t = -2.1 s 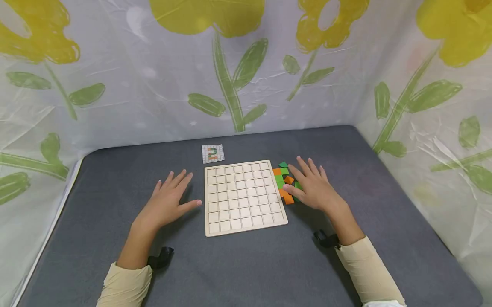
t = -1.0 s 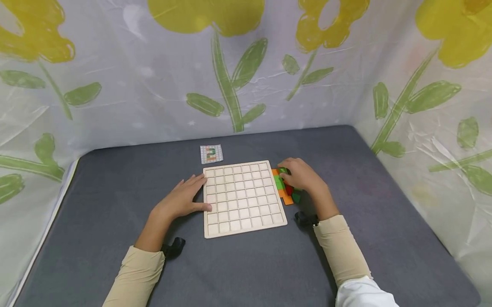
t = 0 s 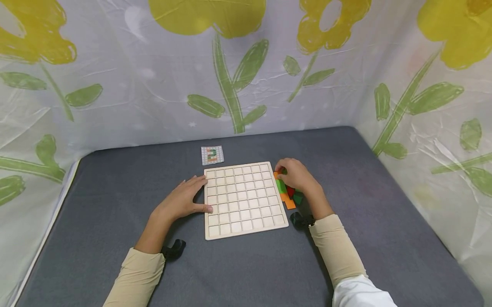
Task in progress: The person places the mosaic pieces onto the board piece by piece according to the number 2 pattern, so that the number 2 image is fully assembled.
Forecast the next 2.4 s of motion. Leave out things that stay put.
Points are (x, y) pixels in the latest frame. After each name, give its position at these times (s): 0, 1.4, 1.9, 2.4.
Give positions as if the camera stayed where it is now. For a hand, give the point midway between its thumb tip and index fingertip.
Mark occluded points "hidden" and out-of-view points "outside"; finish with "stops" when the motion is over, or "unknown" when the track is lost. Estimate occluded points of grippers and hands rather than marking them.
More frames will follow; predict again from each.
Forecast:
orange square tile: (277, 175) (253, 175) hidden hidden
right hand: (271, 174) (250, 173) unknown

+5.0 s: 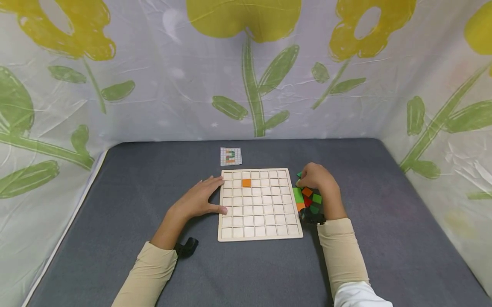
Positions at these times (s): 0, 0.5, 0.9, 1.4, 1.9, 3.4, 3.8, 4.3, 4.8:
light green square tile: (299, 184) (297, 182) (294, 177) (276, 174) (260, 180) (256, 183) stops
right hand: (298, 183) (293, 179) (290, 174) (276, 171) (258, 177) (293, 171) (294, 174) (291, 174) (288, 171)

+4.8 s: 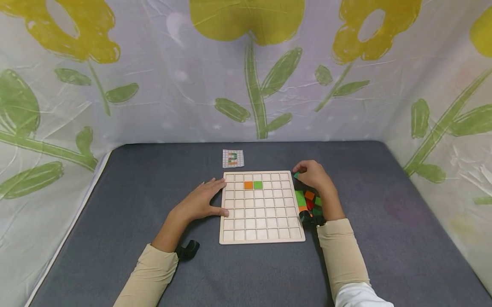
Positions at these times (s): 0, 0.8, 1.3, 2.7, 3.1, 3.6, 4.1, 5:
dark green quarter-circle tile: (297, 176) (295, 175) (287, 174) (267, 184) stops
right hand: (291, 174) (292, 173) (285, 172) (265, 181) (262, 184) (264, 184) (271, 187) (295, 194)

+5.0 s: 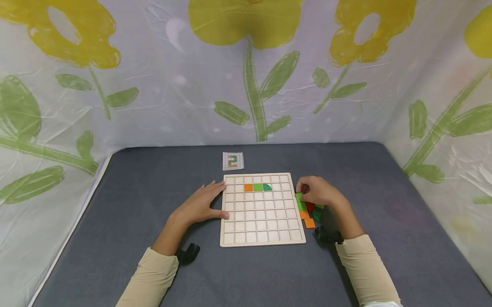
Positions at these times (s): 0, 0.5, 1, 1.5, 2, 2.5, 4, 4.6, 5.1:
light green square tile: (300, 196) (299, 188) (291, 187) (283, 190) (274, 193) (269, 194) stops
dark green quarter-circle tile: (317, 215) (317, 215) (317, 215) (317, 215) hidden hidden (315, 214) (316, 211) (312, 206)
right hand: (295, 196) (294, 186) (289, 184) (281, 187) (272, 190) (267, 191) (313, 213) (317, 209) (310, 203)

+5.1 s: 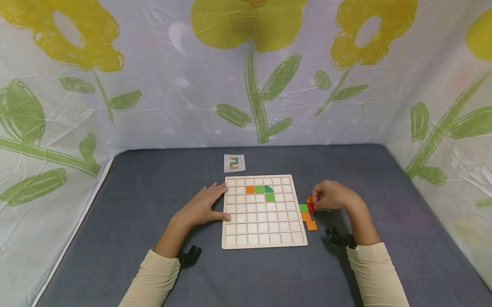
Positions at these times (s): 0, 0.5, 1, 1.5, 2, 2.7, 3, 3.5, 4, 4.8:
dark green quarter-circle tile: (314, 208) (309, 205) (304, 201) (286, 202) (272, 203) stops
light green square tile: (326, 209) (326, 209) (326, 209) (326, 209) (326, 209) (326, 209) (326, 209) (326, 209) (326, 209) (321, 199)

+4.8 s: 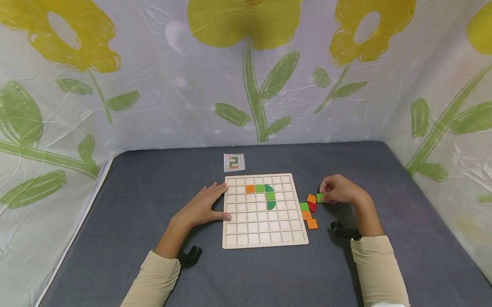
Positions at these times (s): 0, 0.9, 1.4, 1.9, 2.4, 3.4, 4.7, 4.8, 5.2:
light green square tile: (321, 198) (314, 194) (302, 198) (293, 199) (274, 202) (262, 206) stops
red quarter-circle tile: (312, 207) (312, 207) (312, 207) (312, 207) (312, 207) (312, 207) (311, 203) (312, 201) (313, 196)
right hand: (317, 196) (311, 192) (299, 195) (290, 196) (272, 200) (258, 202) (309, 206) (310, 204) (309, 197)

